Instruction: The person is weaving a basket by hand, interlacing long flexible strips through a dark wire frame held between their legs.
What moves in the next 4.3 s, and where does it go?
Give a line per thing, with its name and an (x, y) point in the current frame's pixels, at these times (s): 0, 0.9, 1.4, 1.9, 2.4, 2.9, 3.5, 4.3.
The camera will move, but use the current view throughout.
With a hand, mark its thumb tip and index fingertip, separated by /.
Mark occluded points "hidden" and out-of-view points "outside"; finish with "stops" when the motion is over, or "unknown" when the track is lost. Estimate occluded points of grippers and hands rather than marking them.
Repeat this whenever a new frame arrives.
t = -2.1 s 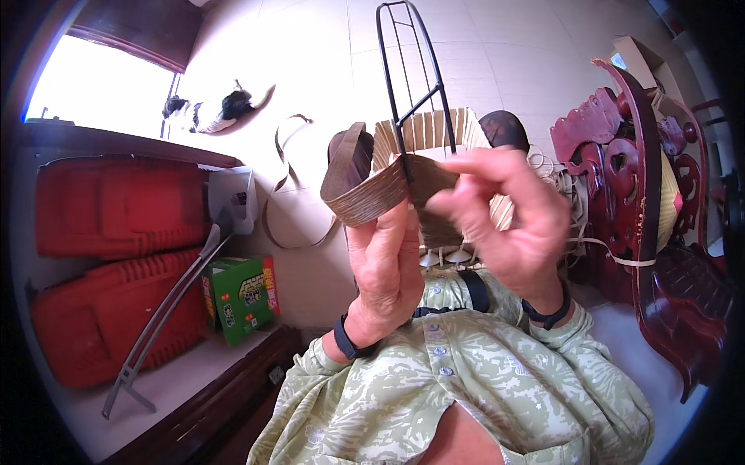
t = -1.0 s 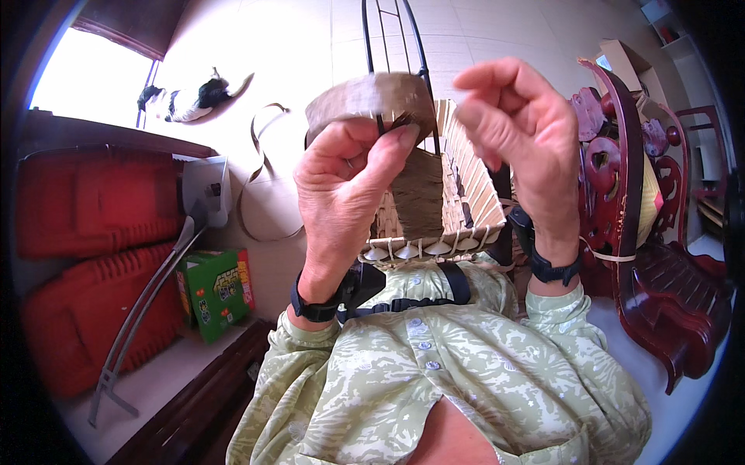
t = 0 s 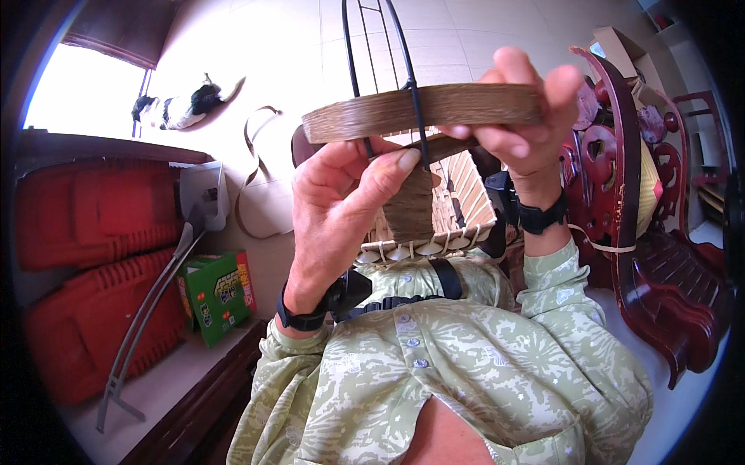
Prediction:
woven basket with black wire handle: (419, 186) (414, 188) (416, 193) (429, 192) (413, 195) (415, 202) (423, 176) (410, 165)
long flat brown weaving strip: (425, 107) (446, 127) (449, 134) (435, 137) (456, 122) (446, 120) (461, 92) (463, 136)
left hand: (408, 163)/(408, 140) (412, 178)/(411, 158) (408, 187)/(409, 170) (412, 180)/(413, 159) (416, 186)/(414, 164) (408, 183)/(413, 167) (404, 93)/(415, 96) (414, 139)/(420, 137)
right hand: (584, 71)/(536, 105) (554, 94)/(500, 73) (503, 141)/(503, 138) (521, 129)/(509, 78) (617, 139)/(627, 143) (535, 118)/(532, 125) (455, 71)/(445, 77) (485, 99)/(498, 95)

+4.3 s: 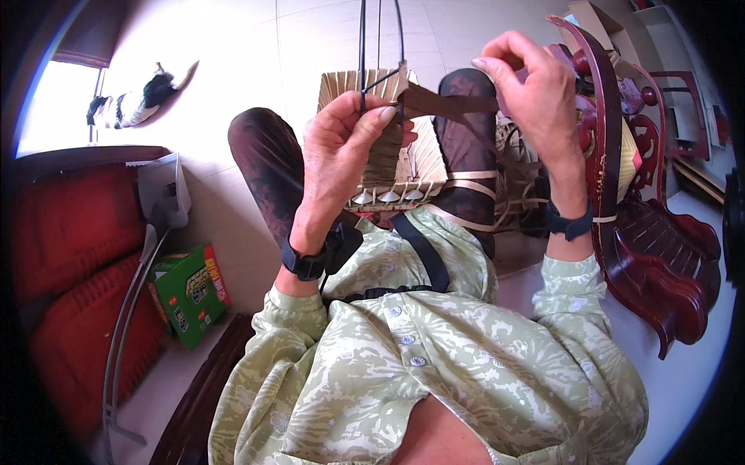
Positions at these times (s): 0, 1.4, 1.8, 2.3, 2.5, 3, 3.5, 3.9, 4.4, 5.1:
woven basket with black wire handle: (384, 139) (378, 150) (361, 149) (365, 144) (366, 144) (372, 146) (375, 137) (391, 125) (376, 128) (366, 139)
long flat brown weaving strip: (445, 105) (439, 124) (383, 168) (369, 161) (384, 146) (393, 128) (414, 110) (414, 121) (412, 110) (392, 105)
left hand: (387, 110)/(394, 108) (393, 122)/(395, 117) (387, 159)/(335, 94) (365, 128)/(357, 117) (361, 121)/(354, 108) (366, 111)/(351, 98) (377, 109)/(385, 86) (358, 129)/(366, 98) (343, 116)/(357, 105) (321, 90)/(350, 85)
right hand: (471, 63)/(485, 60) (467, 140)/(486, 131) (386, 167)/(381, 161) (387, 201)/(392, 189) (396, 147)/(409, 124) (395, 129)/(399, 122) (391, 121)/(392, 121) (379, 127)/(381, 109) (376, 136)/(374, 119) (378, 130)/(380, 120)

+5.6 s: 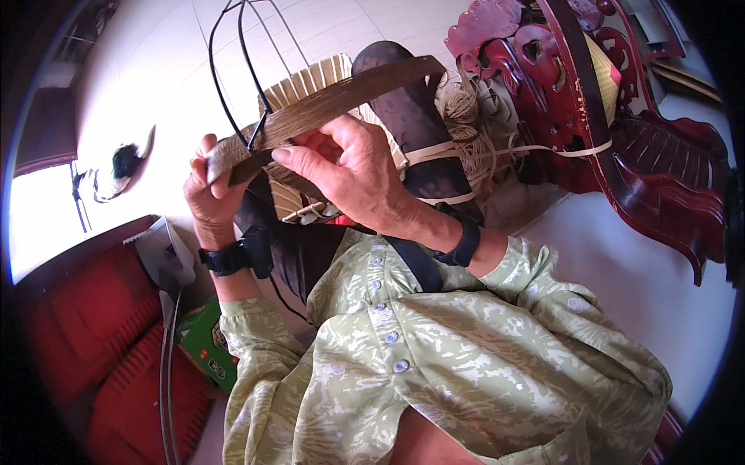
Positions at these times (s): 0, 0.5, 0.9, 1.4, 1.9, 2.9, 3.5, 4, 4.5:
woven basket with black wire handle: (314, 142) (309, 146) (296, 157) (299, 157) (297, 163) (296, 159) (289, 143) (297, 149) (295, 154)
long flat brown weaving strip: (309, 113) (292, 122) (278, 134) (261, 147) (269, 153) (304, 116) (306, 129) (268, 145) (239, 147)
left hand: (174, 156)/(214, 152) (219, 186)/(224, 175) (206, 182)/(204, 186) (189, 192)/(188, 185) (236, 209)/(228, 204) (258, 183)/(250, 172) (267, 170)/(256, 158) (98, 307)/(104, 314) (255, 140)/(284, 131)
right hand: (283, 153)/(291, 143) (287, 152)/(286, 141) (299, 151)/(300, 137) (305, 150)/(306, 138) (301, 152)/(302, 140) (300, 151)/(302, 138) (300, 150)/(304, 138) (301, 147)/(316, 148) (311, 146)/(320, 147)

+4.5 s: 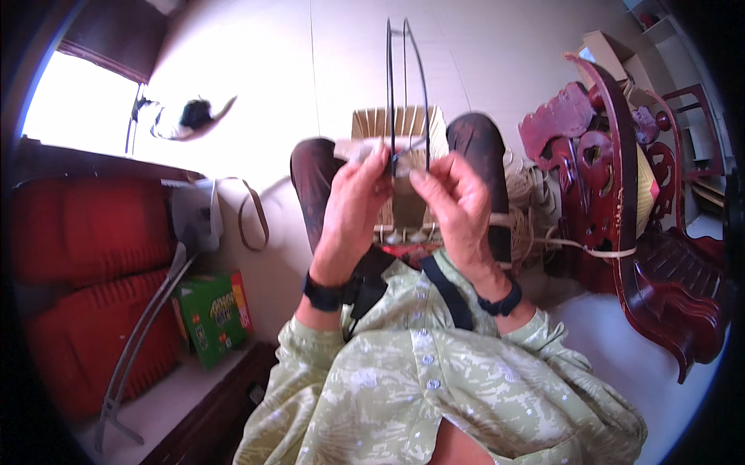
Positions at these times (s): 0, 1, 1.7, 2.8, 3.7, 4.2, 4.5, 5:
woven basket with black wire handle: (403, 177) (401, 155) (398, 159) (407, 170) (412, 173) (405, 178) (411, 176) (419, 170)
long flat brown weaving strip: (359, 150) (369, 183) (372, 169) (382, 147) (381, 163) (383, 147) (386, 136) (388, 143)
left hand: (375, 151)/(398, 154) (392, 191)/(397, 164) (403, 193)/(402, 168) (405, 163)/(402, 148) (402, 172)/(401, 152) (402, 167)/(405, 150) (406, 163)/(396, 164) (410, 165)/(411, 154)
right hand: (421, 176)/(425, 180) (380, 209)/(394, 151) (412, 178)/(418, 156) (432, 163)/(433, 148) (413, 185)/(427, 164) (429, 166)/(440, 158) (423, 147)/(438, 137) (433, 155)/(423, 149)

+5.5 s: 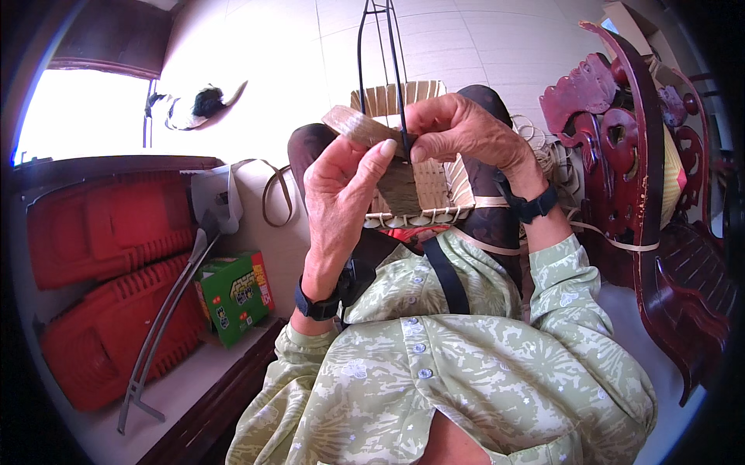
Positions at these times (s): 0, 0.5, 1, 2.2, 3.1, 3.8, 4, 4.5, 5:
woven basket with black wire handle: (410, 157) (410, 159) (404, 144) (387, 148) (390, 149) (390, 152) (391, 154) (388, 162) (390, 163)
long flat brown weaving strip: (367, 129) (386, 147) (390, 210) (389, 235) (381, 231) (429, 223) (407, 232) (465, 201) (443, 209)
left hand: (388, 148)/(389, 144) (387, 164)/(392, 162) (395, 223)/(397, 203) (411, 251)/(411, 233) (405, 243)/(406, 231) (409, 240)/(407, 221) (407, 239)/(406, 220) (407, 236)/(400, 215) (409, 238)/(407, 217)
right hand: (420, 156)/(411, 147) (435, 143)/(442, 147) (459, 199)/(469, 186) (518, 170)/(520, 138) (449, 244)/(460, 229) (560, 148)/(565, 134) (434, 246)/(453, 226) (618, 146)/(623, 151) (568, 151)/(568, 152)

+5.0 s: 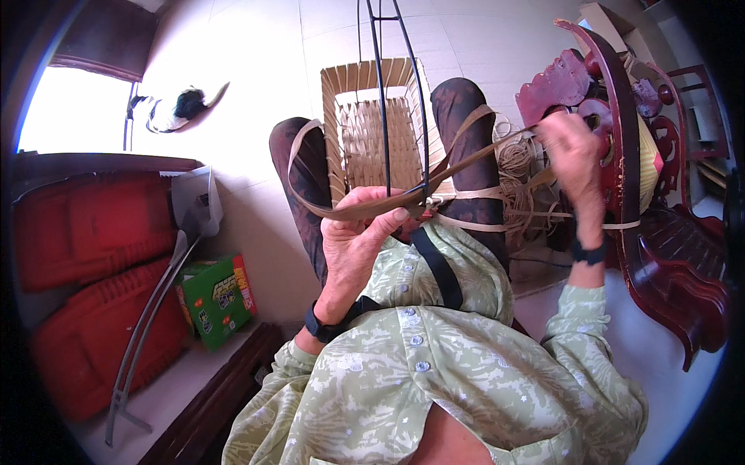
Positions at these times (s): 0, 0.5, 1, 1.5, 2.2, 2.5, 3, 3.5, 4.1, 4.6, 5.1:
woven basket with black wire handle: (380, 139) (382, 124) (383, 124) (379, 147) (366, 154) (361, 154) (367, 155) (376, 149) (377, 152) (380, 151) (390, 161)
long flat brown weaving strip: (431, 186) (405, 198) (488, 106) (437, 185) (417, 232) (398, 252) (389, 225) (393, 195) (410, 162) (425, 163) (419, 132)
left hand: (400, 212)/(397, 191) (395, 207)/(394, 189) (400, 208)/(398, 194) (406, 200)/(404, 190) (411, 215)/(371, 141) (402, 218)/(397, 187) (398, 190)/(384, 180) (380, 177)/(376, 170) (384, 174)/(376, 166) (399, 175)/(383, 168) (390, 153)/(369, 129)
right hand: (546, 130)/(546, 132) (443, 219)/(454, 204) (616, 130)/(621, 130) (458, 189)/(474, 175) (433, 250)/(448, 252) (399, 272)/(410, 269) (404, 356)/(417, 326) (429, 187)/(425, 183) (416, 178)/(421, 159) (419, 186)/(426, 176) (433, 162)/(424, 152)

